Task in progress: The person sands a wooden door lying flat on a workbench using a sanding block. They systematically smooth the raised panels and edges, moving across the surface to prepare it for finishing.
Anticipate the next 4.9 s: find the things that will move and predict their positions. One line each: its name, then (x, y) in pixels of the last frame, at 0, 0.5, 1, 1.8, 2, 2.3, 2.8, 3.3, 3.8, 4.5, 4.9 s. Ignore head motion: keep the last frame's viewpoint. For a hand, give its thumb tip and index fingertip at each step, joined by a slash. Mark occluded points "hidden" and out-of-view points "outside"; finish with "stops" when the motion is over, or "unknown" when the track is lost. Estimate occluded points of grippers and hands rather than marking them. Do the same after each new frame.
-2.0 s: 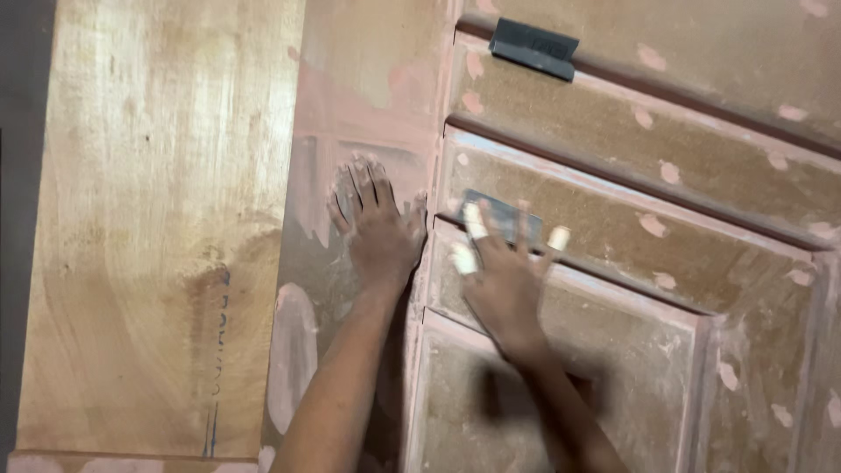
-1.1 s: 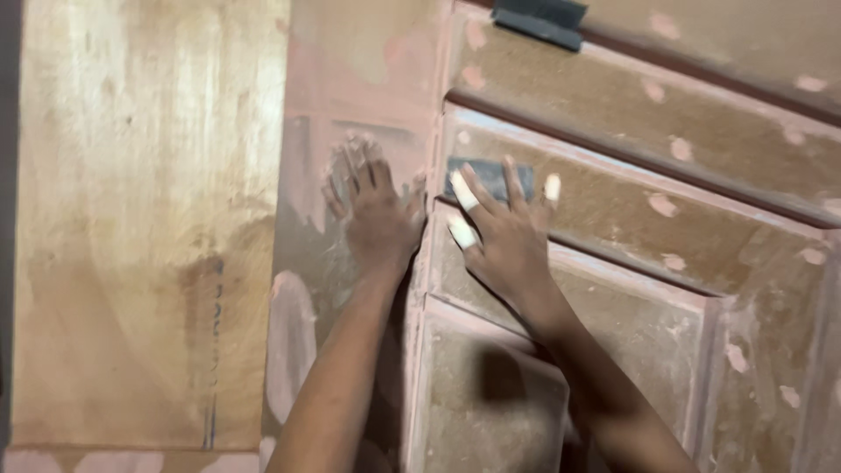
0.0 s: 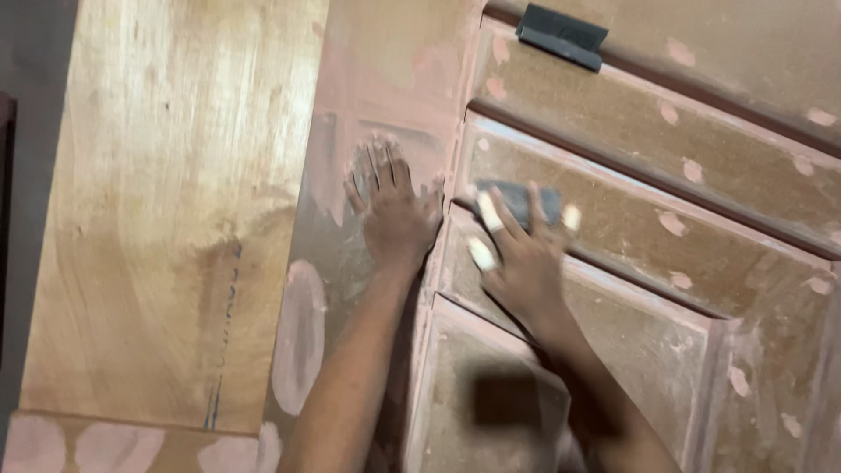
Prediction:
small gray sandpaper pad: (518, 204) (508, 190) (507, 182) (511, 189) (493, 164) (501, 176) (530, 199) (501, 179) (528, 196) (505, 192) (524, 189)
right hand: (473, 243)/(480, 202) (466, 236)/(475, 193) (475, 237)/(470, 193) (466, 237)/(471, 195) (448, 219)/(460, 174) (450, 229)/(466, 185) (475, 242)/(491, 198) (452, 228)/(466, 197) (468, 231)/(491, 190) (461, 252)/(467, 209) (482, 239)/(497, 183)

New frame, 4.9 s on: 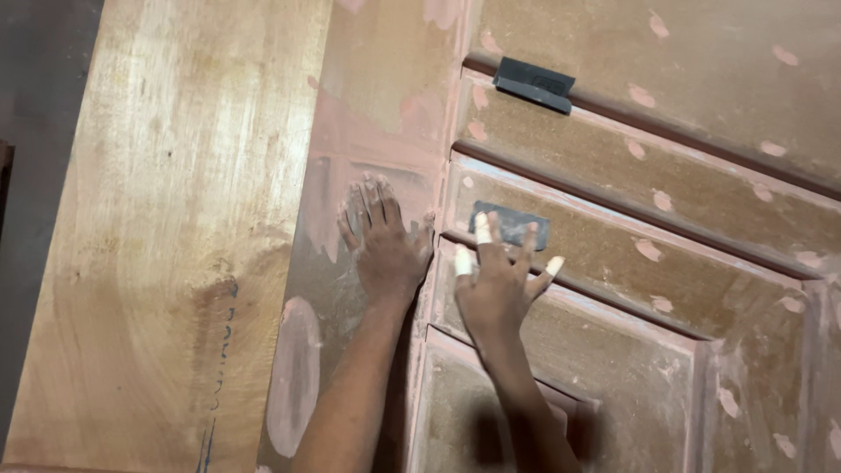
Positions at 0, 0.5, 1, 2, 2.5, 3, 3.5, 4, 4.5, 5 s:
small gray sandpaper pad: (510, 226) (517, 221) (502, 225) (503, 220) (505, 209) (494, 217) (502, 191) (495, 174) (507, 182) (508, 186)
right hand: (473, 274)/(485, 221) (478, 254)/(482, 234) (461, 262)/(470, 231) (485, 268)/(476, 225) (470, 246)/(480, 208) (457, 254)/(462, 217) (458, 222)/(469, 183) (457, 210)/(465, 170) (455, 229)/(465, 185) (467, 231)/(472, 180)

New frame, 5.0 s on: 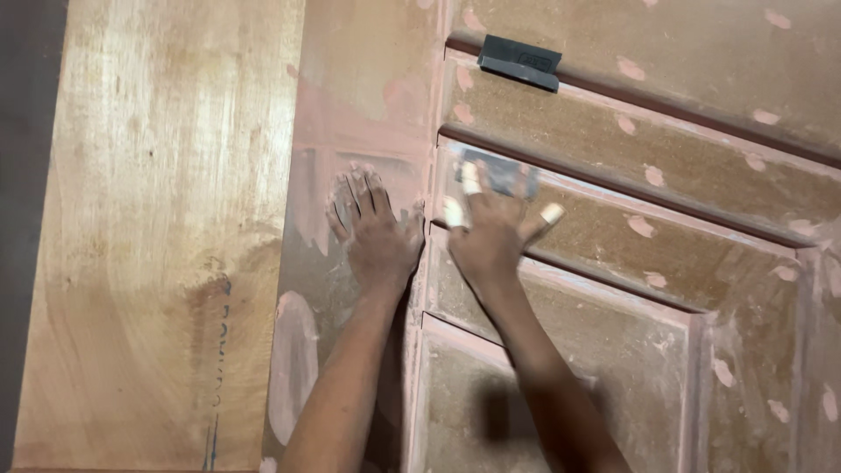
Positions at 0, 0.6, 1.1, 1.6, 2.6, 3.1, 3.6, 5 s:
small gray sandpaper pad: (497, 172) (489, 164) (487, 175) (484, 190) (512, 178) (477, 192) (553, 220) (638, 268)
right hand: (457, 219)/(460, 168) (455, 216)/(454, 168) (446, 216)/(447, 199) (437, 221)/(442, 201) (479, 208)/(496, 184) (464, 261)/(459, 227) (521, 263)/(528, 229) (581, 271)/(592, 259)

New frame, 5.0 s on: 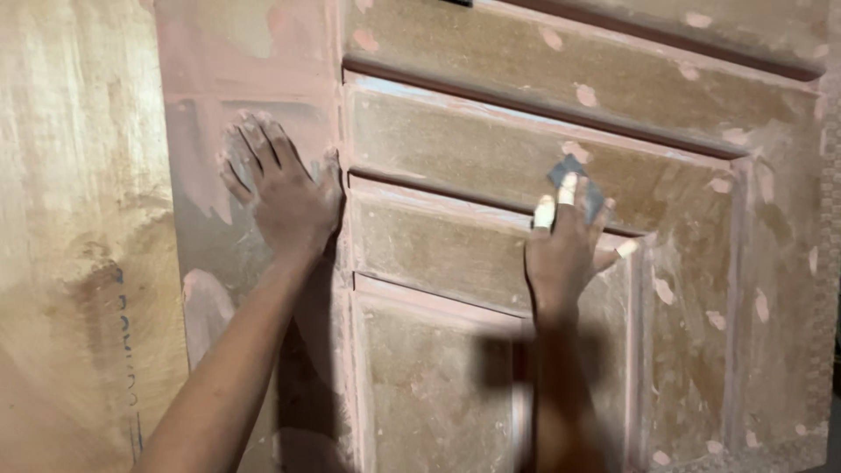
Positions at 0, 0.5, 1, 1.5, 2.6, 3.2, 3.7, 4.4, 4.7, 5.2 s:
small gray sandpaper pad: (576, 188) (582, 166) (495, 138) (563, 208) (606, 371) hidden hidden outside outside outside
left hand: (334, 154)/(262, 117) (333, 156)/(266, 120) (334, 153)/(274, 119) (446, 204)/(434, 154) (608, 374)/(605, 378) (587, 394)/(590, 397) (594, 447)/(583, 443) outside/(567, 470) (596, 472)/(584, 468) outside
right hand: (517, 198)/(531, 185) (526, 191)/(550, 152) (447, 175)/(470, 129) (570, 224)/(575, 201) (621, 411)/(605, 410) outside outside outside outside outside

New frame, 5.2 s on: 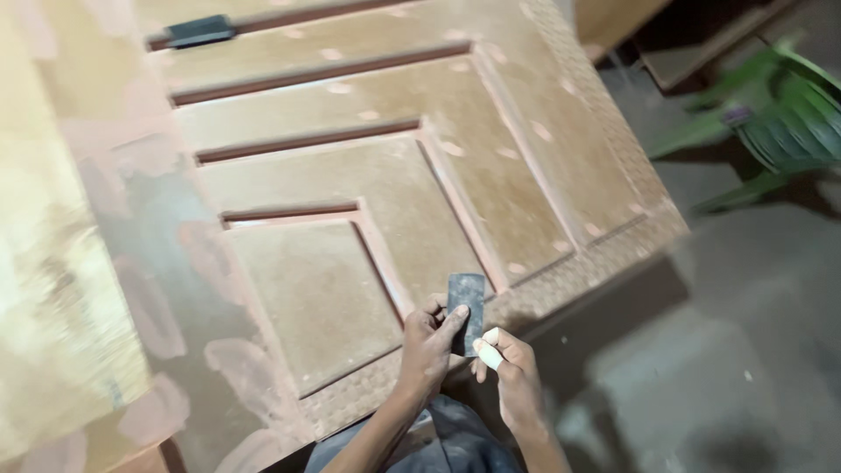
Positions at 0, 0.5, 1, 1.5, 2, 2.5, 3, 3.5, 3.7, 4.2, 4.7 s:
small gray sandpaper pad: (465, 313) (342, 293) (269, 204) (262, 139) (321, 124) (337, 133) (334, 104) (342, 113) (368, 111) (325, 118) (336, 121)
left hand: (466, 307)/(470, 306) (341, 315)/(343, 289) (266, 226)/(260, 204) (276, 160)/(267, 132) (342, 132)/(319, 105) (368, 140)/(338, 117) (374, 112)/(346, 93) (372, 120)/(348, 103) (391, 119)/(363, 99) (364, 122)/(331, 105) (367, 128)/(342, 108)
right hand: (479, 345)/(477, 357) (393, 291)/(381, 267) (380, 205)/(384, 193) (443, 117)/(454, 102) (445, 117)/(461, 104) (440, 108)/(459, 97) (434, 117)/(455, 101) (426, 116)/(453, 97) (425, 121)/(452, 98) stops

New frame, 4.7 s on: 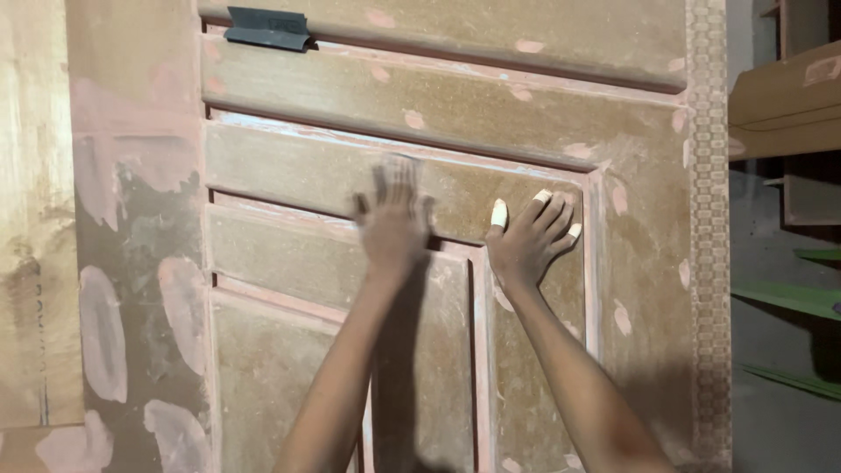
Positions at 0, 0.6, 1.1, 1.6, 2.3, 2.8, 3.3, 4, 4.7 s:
small gray sandpaper pad: (397, 179) (418, 176) (410, 175) (391, 161) (417, 177) (389, 166) (392, 171) (401, 173) (440, 182)
left hand: (431, 199)/(411, 164) (448, 202)/(426, 164) (441, 196)/(410, 161) (425, 191)/(404, 151) (445, 196)/(420, 159) (426, 190)/(401, 158) (432, 194)/(406, 157) (431, 186)/(405, 157) (461, 204)/(441, 169)

